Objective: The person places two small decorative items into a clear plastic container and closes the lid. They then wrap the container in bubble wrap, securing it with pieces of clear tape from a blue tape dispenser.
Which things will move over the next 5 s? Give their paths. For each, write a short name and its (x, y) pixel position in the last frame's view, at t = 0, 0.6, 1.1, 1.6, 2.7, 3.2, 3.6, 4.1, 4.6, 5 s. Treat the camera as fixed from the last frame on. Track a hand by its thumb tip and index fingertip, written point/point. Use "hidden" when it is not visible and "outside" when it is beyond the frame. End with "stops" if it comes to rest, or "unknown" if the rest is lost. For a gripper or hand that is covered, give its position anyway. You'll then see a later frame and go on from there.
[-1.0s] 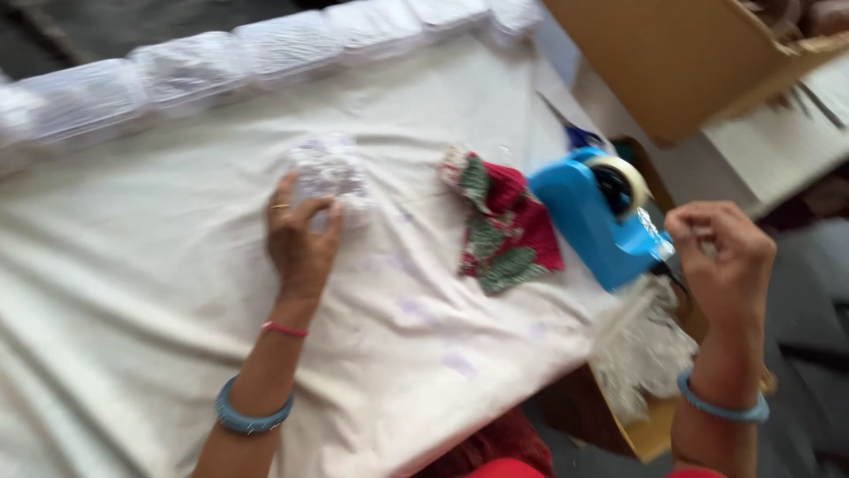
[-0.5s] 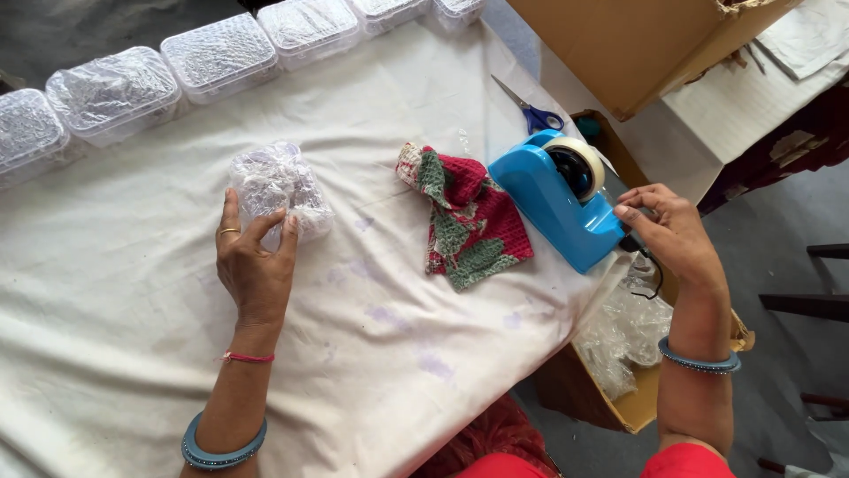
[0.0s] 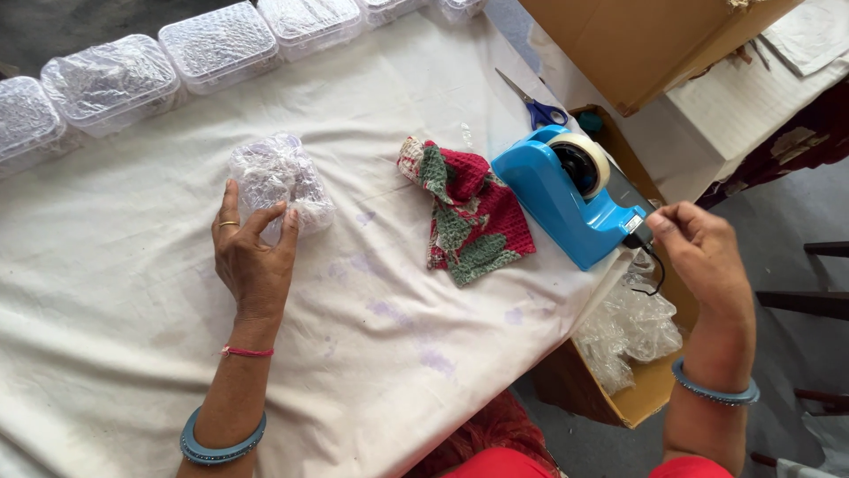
strip of clear tape: (637, 193) (649, 223) (306, 232) (278, 215) (298, 189) (292, 173) hidden hidden hidden hidden
right hand: (654, 218)/(650, 220) (657, 240)/(659, 244) (314, 244)/(321, 234) (315, 210)/(285, 215) (339, 206)/(294, 205) (336, 156)/(283, 179) (315, 191)/(297, 165) (297, 190)/(297, 182) (288, 193)/(286, 171) (279, 187)/(277, 123)

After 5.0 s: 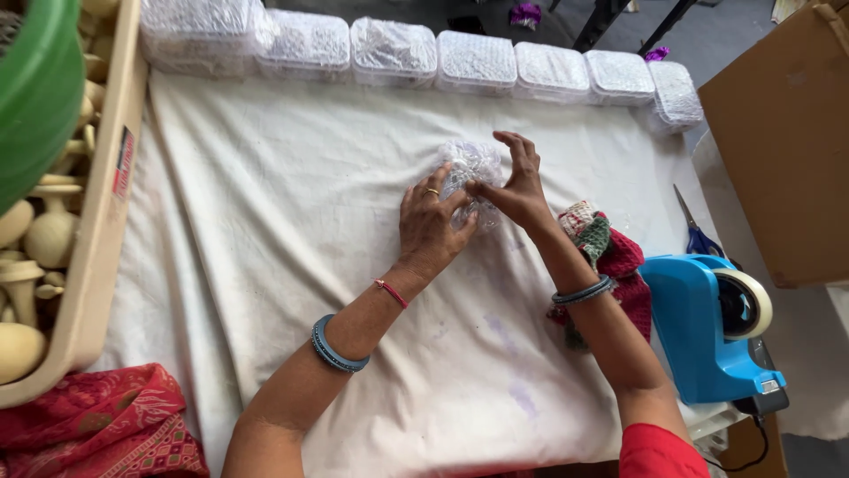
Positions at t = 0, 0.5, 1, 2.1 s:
bubble-wrapped clear plastic container: (470, 181) (474, 183) (466, 189) (489, 185)
left hand: (475, 215)/(467, 197) (480, 210)/(461, 171) (419, 175)/(424, 173) (454, 184)/(461, 196)
right hand: (468, 187)/(494, 140) (501, 197)/(510, 184) (496, 200)/(496, 194) (523, 208)/(531, 174)

